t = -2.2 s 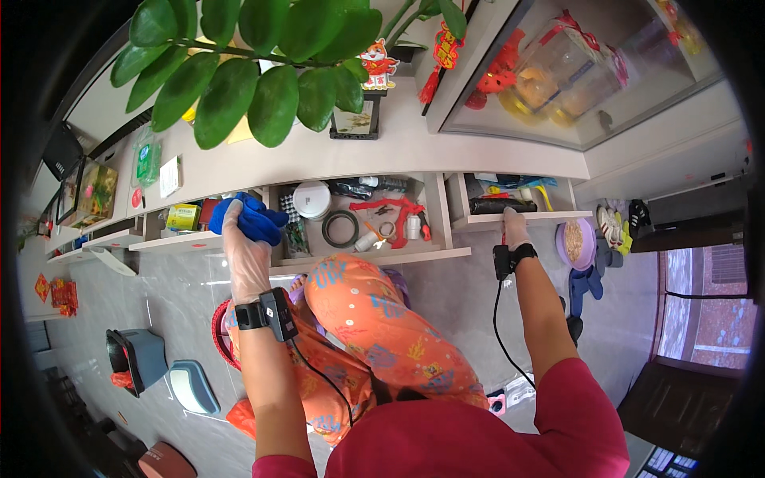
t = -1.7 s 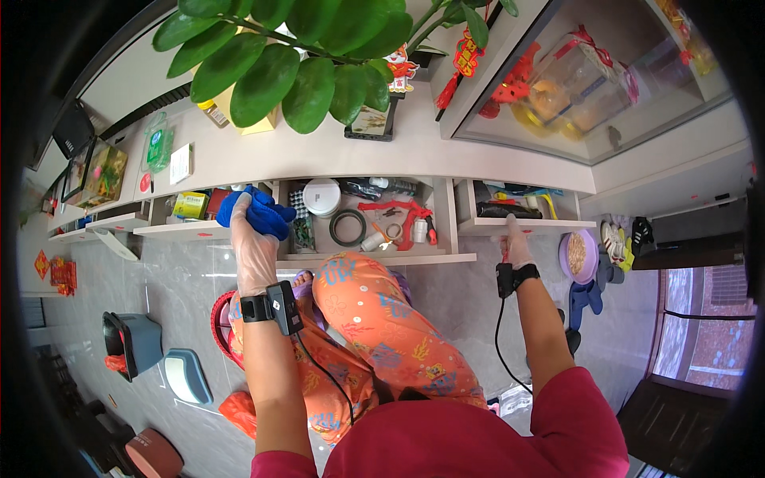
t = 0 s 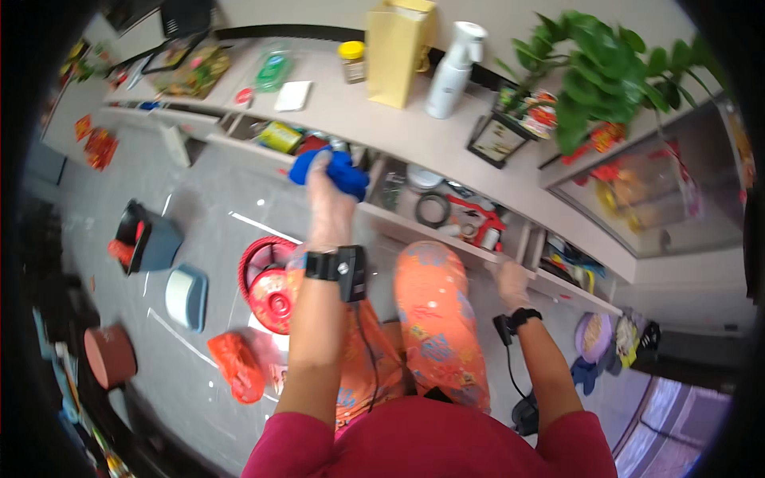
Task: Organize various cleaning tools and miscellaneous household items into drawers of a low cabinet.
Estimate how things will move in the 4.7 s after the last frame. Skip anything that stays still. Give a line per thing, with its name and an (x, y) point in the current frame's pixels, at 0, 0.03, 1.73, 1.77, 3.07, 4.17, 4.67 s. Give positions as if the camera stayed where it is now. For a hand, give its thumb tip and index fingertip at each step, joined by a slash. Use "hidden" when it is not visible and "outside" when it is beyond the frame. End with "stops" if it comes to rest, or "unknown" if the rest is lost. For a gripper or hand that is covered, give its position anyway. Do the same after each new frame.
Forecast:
blue cleaning cloth: (333, 173) (321, 174) (321, 171) (323, 169) (341, 170) (419, 133) (527, 280)
small red packet: hidden hidden (510, 228) (511, 229) (556, 301) (505, 339) hidden
wide cabinet drawer: (445, 216) (436, 216) (456, 205) (456, 205) (407, 199) stops
left hand: (323, 151)/(327, 154) (314, 155)/(320, 156) (315, 153)/(319, 155) (316, 151)/(322, 153) (349, 148)/(355, 145) (412, 145)/(410, 144) (505, 355)/(500, 304)
right hand: (484, 265)/(497, 261) (479, 265)/(494, 260) (479, 227)/(486, 226) (479, 228)/(487, 226) (594, 282)/(573, 258) (503, 327)/(497, 316) (539, 292)/(519, 283)

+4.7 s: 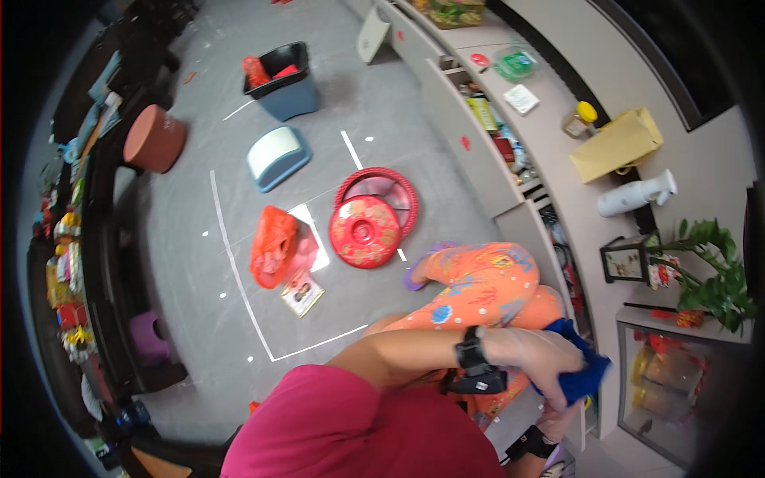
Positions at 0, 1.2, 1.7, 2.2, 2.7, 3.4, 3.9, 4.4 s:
blue cleaning cloth: (578, 366) (580, 212) stops
red round divided snack tray: (379, 198) (379, 198) (379, 198) (379, 198) (355, 197) (502, 294) (566, 325) (571, 368)
red floral lid: (365, 231) (363, 238) (379, 219) (390, 201) (408, 154) stops
left hand: (564, 401)/(572, 366) (350, 245)/(354, 259) (365, 234)/(364, 244) (368, 217)/(366, 223) (327, 225)/(324, 217) (446, 282)/(463, 265) (426, 206)/(421, 200) (419, 199)/(407, 177)
right hand: (587, 378)/(577, 363) (596, 357)/(579, 354) (582, 370)/(567, 365) (602, 336)/(587, 332) (605, 214)/(610, 216) (586, 328)/(580, 313) (575, 388)/(597, 370) (578, 416)/(601, 401)

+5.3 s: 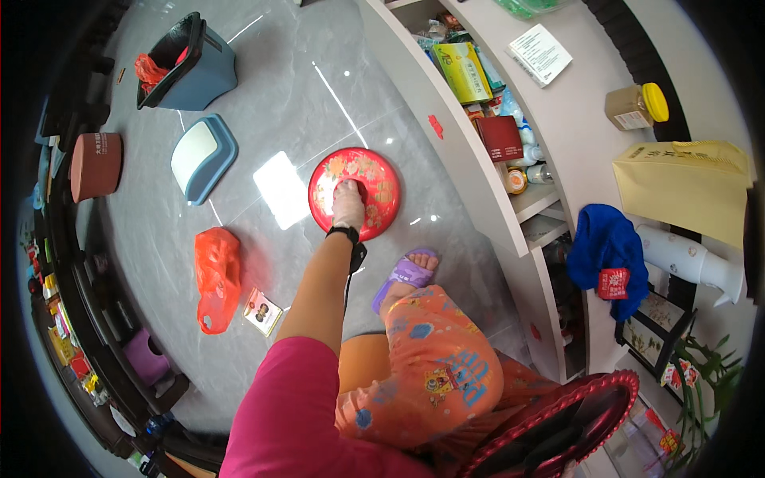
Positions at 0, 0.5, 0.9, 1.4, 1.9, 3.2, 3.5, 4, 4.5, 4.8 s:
red round divided snack tray: (550, 433) (522, 400) (494, 397) (506, 414) (500, 421) (523, 361) (546, 350) (539, 360) (529, 370) (539, 413)
red floral lid: (354, 194) (296, 263) (242, 412) (482, 471) (493, 453) (518, 375) (550, 360) (542, 371) (527, 380) (535, 424)
left hand: (354, 195)/(350, 185) (257, 264)/(279, 236) (197, 445)/(192, 399) outside (479, 469)/(511, 464) (492, 442)/(514, 388) (536, 425)/(549, 375) (532, 443)/(541, 384) (540, 424)/(542, 381) (547, 425)/(545, 388)
right hand: (542, 469)/(575, 462) (565, 451)/(560, 427) (547, 459)/(546, 433) (541, 459)/(541, 428) (540, 467)/(541, 437) (518, 407)/(526, 407) (498, 418)/(506, 417) (503, 429)/(511, 425) (509, 457)/(516, 437) outside/(521, 454)

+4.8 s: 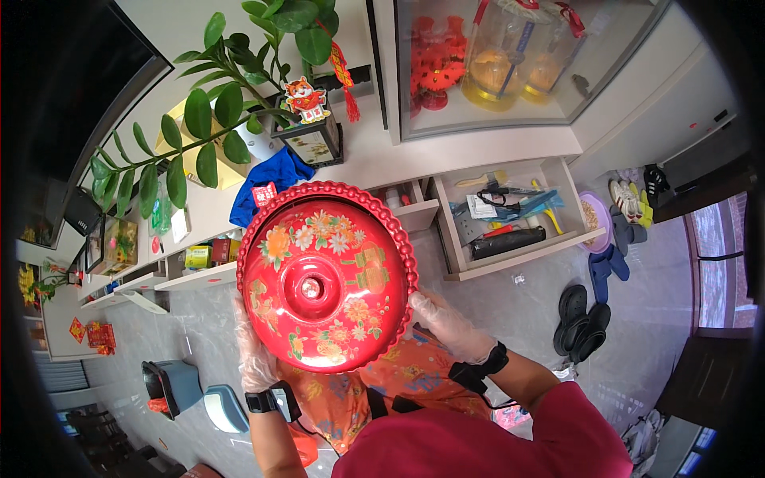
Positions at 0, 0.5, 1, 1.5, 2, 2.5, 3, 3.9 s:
red round divided snack tray: (327, 275) (326, 273) (280, 275) (305, 285) (325, 290) (497, 239) (525, 204) (513, 189)
red floral lid: (319, 284) (317, 283) (272, 285) (298, 295) (321, 300) (497, 234) (526, 199) (513, 183)
left hand: (236, 297)/(267, 280) (235, 300)/(262, 281) (211, 326)/(232, 300) (221, 317)/(248, 296) (228, 312)/(259, 294) (216, 316)/(252, 292) stops
right hand: (415, 296)/(390, 294) (443, 282)/(418, 278) (490, 243)/(483, 241) (369, 304)/(357, 293) (422, 296)/(396, 298) (554, 262)/(535, 250) (559, 218)/(547, 213) (501, 252)/(501, 251)

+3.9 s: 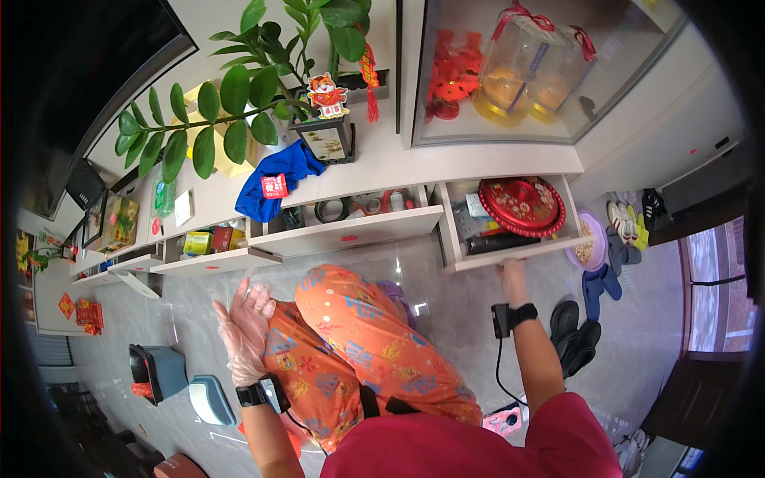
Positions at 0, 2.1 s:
narrow cabinet drawer: (512, 222) (510, 207)
right hand: (500, 264)/(500, 263) (476, 236)/(488, 212)

